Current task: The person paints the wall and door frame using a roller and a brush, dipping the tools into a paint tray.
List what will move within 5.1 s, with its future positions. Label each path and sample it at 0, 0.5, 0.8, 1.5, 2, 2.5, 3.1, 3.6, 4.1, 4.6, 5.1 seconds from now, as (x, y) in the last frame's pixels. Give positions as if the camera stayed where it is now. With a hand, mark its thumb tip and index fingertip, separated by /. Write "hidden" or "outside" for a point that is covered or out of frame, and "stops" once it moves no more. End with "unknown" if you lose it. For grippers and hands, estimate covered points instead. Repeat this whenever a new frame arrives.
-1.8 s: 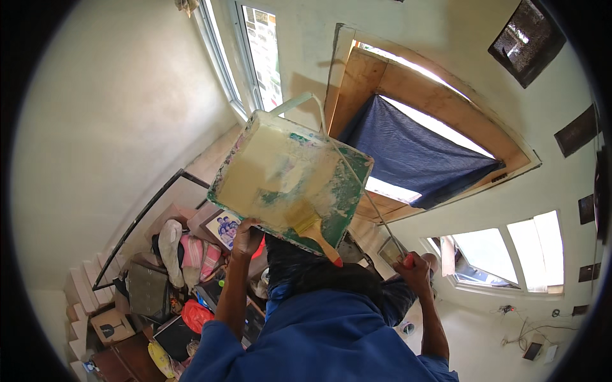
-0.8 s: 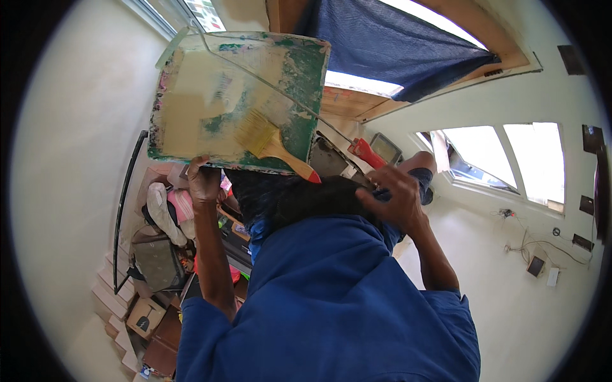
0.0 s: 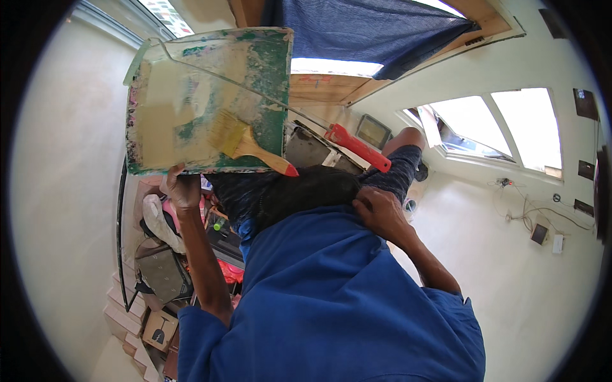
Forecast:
green paint tray: (208, 101) (209, 100) (208, 101) (209, 99) (211, 99) (210, 102) (208, 106) (208, 106) (212, 102) (212, 103) (219, 92)
long paint roller with red handle: (268, 99) (268, 99) (267, 99) (271, 96) (273, 95) (269, 93) (274, 87) (332, 110) (302, 92) (307, 93) (334, 98)
left hand: (178, 165)/(178, 149) (177, 166)/(178, 150) (177, 166)/(178, 149) (180, 165)/(179, 148) (180, 162)/(179, 146) (183, 165)/(184, 149) (189, 163)/(191, 147) (190, 161)/(192, 149) (192, 158)/(193, 149) (192, 157)/(195, 147) (201, 147)/(206, 132)
right hand: (351, 210)/(359, 198) (344, 209)/(351, 191) (341, 207)/(341, 197) (367, 228)/(367, 223) (407, 285)/(408, 284) (381, 209)/(387, 184) (374, 158)/(380, 137) (445, 190)/(451, 172) (422, 160)/(428, 139) (418, 157)/(426, 137) (427, 165)/(434, 155)

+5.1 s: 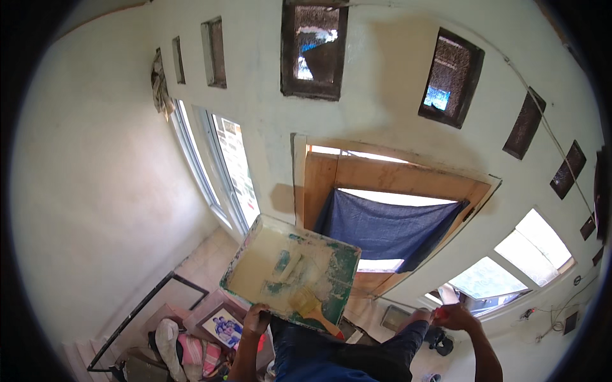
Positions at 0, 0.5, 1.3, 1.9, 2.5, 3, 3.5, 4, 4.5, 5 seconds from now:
green paint tray: (291, 273) (289, 271) (285, 271) (283, 273) (285, 272) (292, 271) (277, 276) stops
long paint roller with red handle: (368, 289) (356, 250) (341, 105) (316, 81) (296, 101) (309, 92) (313, 90) (319, 100) (320, 40) (319, 47)
left hand: (268, 306)/(274, 297) (266, 305)/(270, 294) (265, 306)/(268, 294) (263, 315)/(265, 304) (263, 310)/(269, 297) (267, 307)/(271, 303) (258, 312)/(262, 299) (259, 317)/(260, 317) (262, 320)/(263, 321) (257, 314)/(257, 314)
right hand: (435, 325)/(441, 317) (408, 324)/(416, 319) (340, 187)/(334, 192) (312, 141)/(311, 145) (291, 157)/(291, 163) (299, 153)/(296, 160) (300, 155)/(297, 163) (307, 173)/(306, 173) (307, 106)/(309, 109) (312, 105)/(314, 107)

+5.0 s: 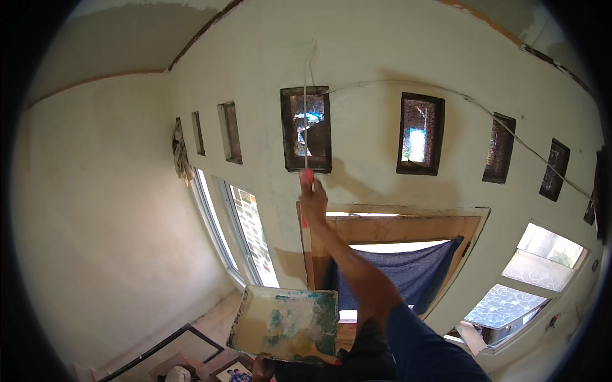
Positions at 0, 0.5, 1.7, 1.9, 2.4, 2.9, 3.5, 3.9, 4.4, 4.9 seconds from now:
green paint tray: (285, 324) (286, 324) (286, 330) (281, 332) (295, 326) (294, 324) (300, 322) stops
long paint roller with red handle: (306, 132) (302, 147) (279, 173) (274, 153) (277, 132) (269, 96) (287, 124) (277, 71) (311, 143) (298, 66)
left hand: (268, 354)/(268, 354) (271, 356)/(271, 354) (264, 363)/(267, 355) (264, 363)/(265, 361) (279, 365)/(277, 357) (282, 359)/(280, 352) (283, 361)/(282, 354) (279, 358)/(280, 351) (283, 359)/(282, 352) (284, 360)/(283, 353)
right hand: (304, 179)/(307, 180) (301, 199)/(303, 197) (278, 230)/(284, 224) (271, 212)/(277, 208) (275, 185)/(280, 183) (266, 135)/(269, 150) (282, 171)/(286, 178) (275, 102)/(276, 118) (307, 199)/(311, 209) (296, 92)/(294, 111)

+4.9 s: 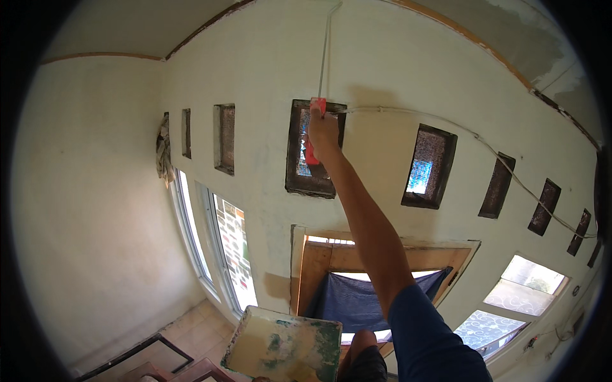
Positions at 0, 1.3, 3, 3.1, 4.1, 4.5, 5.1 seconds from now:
green paint tray: (283, 347) (281, 350) (280, 347) (280, 347) (283, 348) (291, 351) (314, 348)
long paint roller with red handle: (321, 78) (349, 174) (340, 134) (339, 164) (332, 148) (358, 239) (334, 285)
left hand: outside/(268, 378) outside/(262, 379) outside/(263, 378) outside/(264, 378) outside/(267, 377) (267, 381)/(269, 373) outside/(297, 380)
right hand: (314, 107)/(308, 128) (343, 235)/(339, 245) (331, 183)/(327, 198) (329, 215)/(329, 223) (327, 197)/(324, 209) (359, 307)/(366, 308) (371, 349)/(373, 341)

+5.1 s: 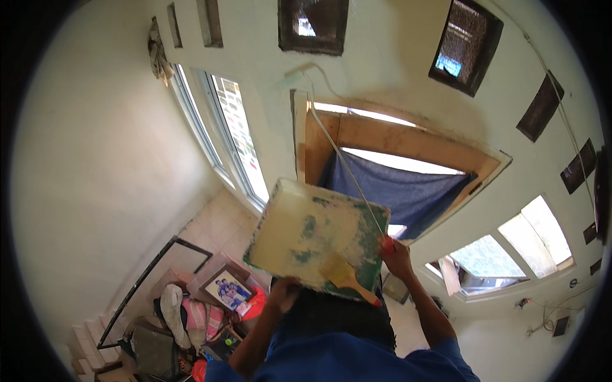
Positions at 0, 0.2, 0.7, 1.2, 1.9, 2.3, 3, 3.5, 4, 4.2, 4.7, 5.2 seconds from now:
green paint tray: (318, 240) (325, 243) (298, 249) (298, 249) (298, 249) (298, 249) (325, 244) stops
long paint roller with red handle: (345, 164) (350, 166) (347, 170) (346, 172) (349, 169) (351, 158) (386, 225) (384, 248) (397, 246) (405, 249) (401, 248) (401, 253)
left hand: (293, 281)/(296, 277) (303, 282)/(307, 279) (225, 269)/(253, 248) unknown
right hand: (379, 251)/(383, 241) (385, 257)/(389, 247) (385, 256)/(392, 248) (388, 256)/(393, 247) (385, 256)/(392, 245) (390, 256)/(398, 246) (457, 280)/(461, 277) (459, 265)/(465, 260) (471, 256)/(477, 253) (473, 262)/(479, 258) (471, 265)/(478, 264) (468, 282)/(474, 279)

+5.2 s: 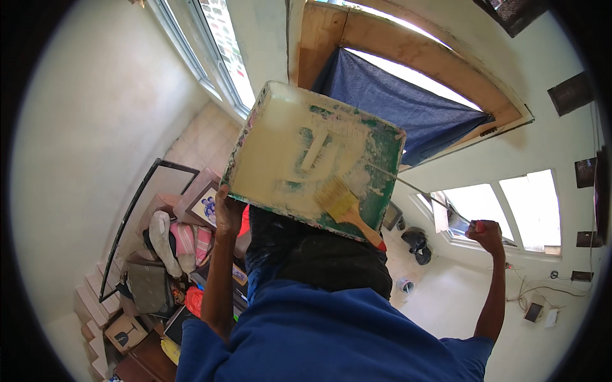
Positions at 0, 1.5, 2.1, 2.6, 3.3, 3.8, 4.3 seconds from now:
green paint tray: (314, 159) (313, 163) (323, 153) (325, 152) hidden hidden (323, 152)
long paint roller with red handle: (402, 181) outside hidden hidden hidden hidden hidden
left hand: (223, 186)/(238, 173) (221, 115)/(213, 111) outside unknown
right hand: (469, 234)/(476, 233) (293, 137)/(304, 115) (403, 159)/(387, 158) (395, 166)/(385, 164) unknown

